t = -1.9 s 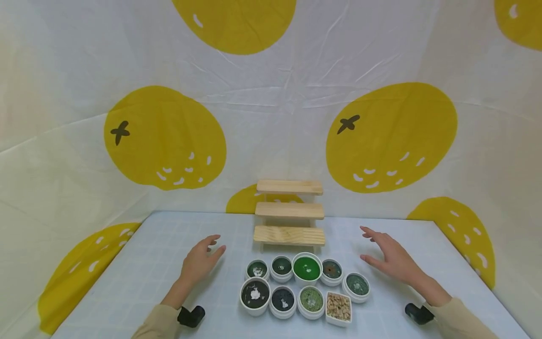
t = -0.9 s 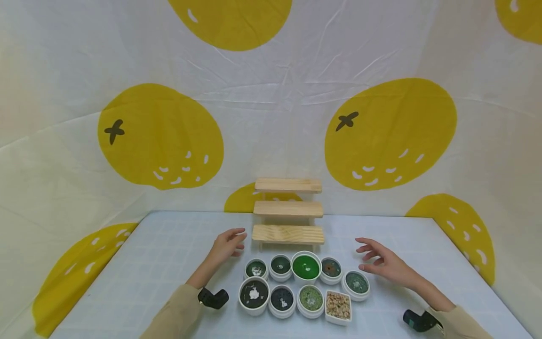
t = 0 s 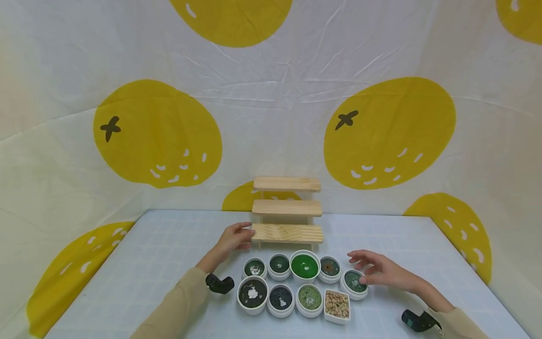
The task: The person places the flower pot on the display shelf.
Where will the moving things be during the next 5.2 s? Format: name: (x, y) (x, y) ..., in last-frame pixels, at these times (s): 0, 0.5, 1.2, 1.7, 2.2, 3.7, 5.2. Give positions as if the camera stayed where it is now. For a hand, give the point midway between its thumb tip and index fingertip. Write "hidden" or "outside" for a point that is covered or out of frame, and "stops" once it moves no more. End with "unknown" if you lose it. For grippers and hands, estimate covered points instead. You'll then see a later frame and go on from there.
round white pot with blue-green filling: (355, 283) (355, 283) (355, 283) (355, 283) (354, 283) (347, 258) (307, 223)
right hand: (354, 268) (355, 275) (356, 285) (353, 286) (354, 286) (345, 261) (304, 226)

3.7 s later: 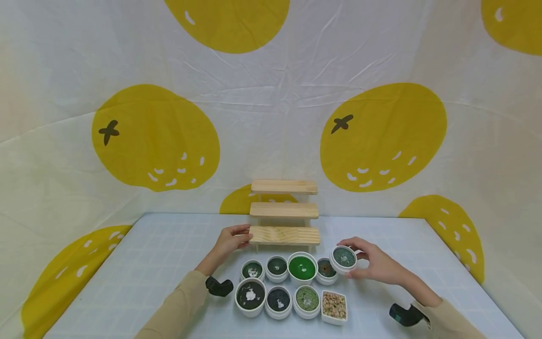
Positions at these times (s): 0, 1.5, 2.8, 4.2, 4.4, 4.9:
round white pot with blue-green filling: (344, 259) (304, 225) (277, 193) (264, 180) stops
right hand: (342, 261) (301, 227) (276, 195) (262, 181) stops

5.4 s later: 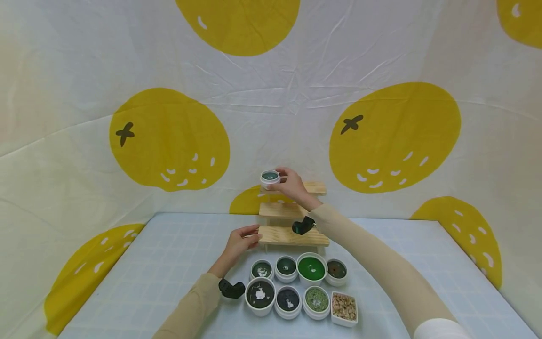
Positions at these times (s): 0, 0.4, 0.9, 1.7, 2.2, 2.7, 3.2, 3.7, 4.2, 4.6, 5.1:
right hand: (270, 178) (273, 176) (280, 172) (295, 185) (310, 202) (325, 220) (338, 246) (342, 270) (340, 295) (341, 302) (343, 308)

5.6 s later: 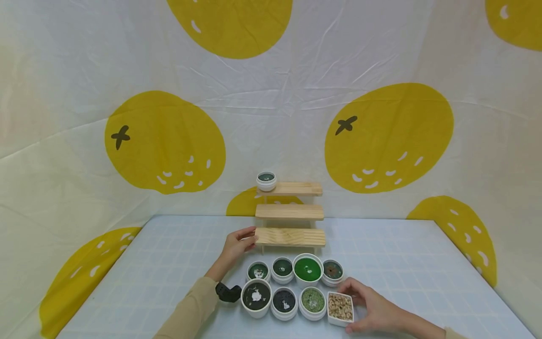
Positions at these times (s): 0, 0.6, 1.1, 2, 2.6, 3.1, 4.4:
square white pot with pebbles: (340, 309) (340, 304) (338, 296) (325, 274) (315, 255) (308, 233) (290, 197)
right hand: (342, 311) (343, 307) (341, 298) (327, 275) (317, 258) (310, 234) (293, 198)

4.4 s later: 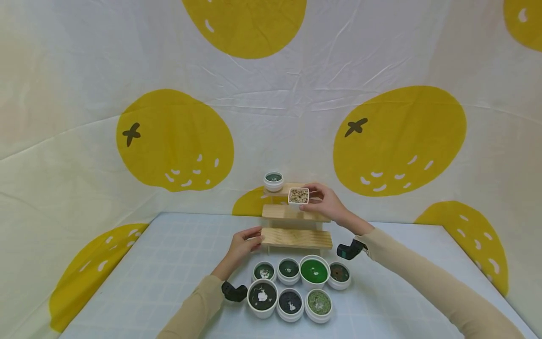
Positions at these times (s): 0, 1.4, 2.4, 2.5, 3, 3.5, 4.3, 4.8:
square white pot with pebbles: (298, 198) (296, 183) stops
right hand: (300, 199) (298, 181) (301, 178) (301, 178) (304, 180) (309, 190) (315, 217) (321, 234)

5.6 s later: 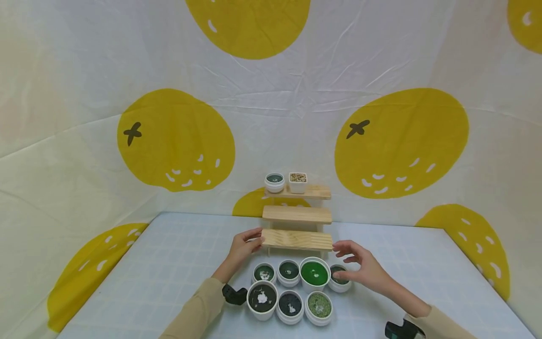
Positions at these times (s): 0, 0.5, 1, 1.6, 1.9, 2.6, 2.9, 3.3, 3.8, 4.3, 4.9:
round white pot with brown-spotted dark filling: (339, 277) (339, 277) (339, 277) (339, 277) (340, 276) (345, 270) (347, 266) (350, 256) (348, 244) (343, 230) (336, 214)
right hand: (335, 261) (340, 273) (339, 277) (338, 278) (338, 278) (344, 272) (346, 268) (349, 258) (348, 246) (343, 231) (335, 215)

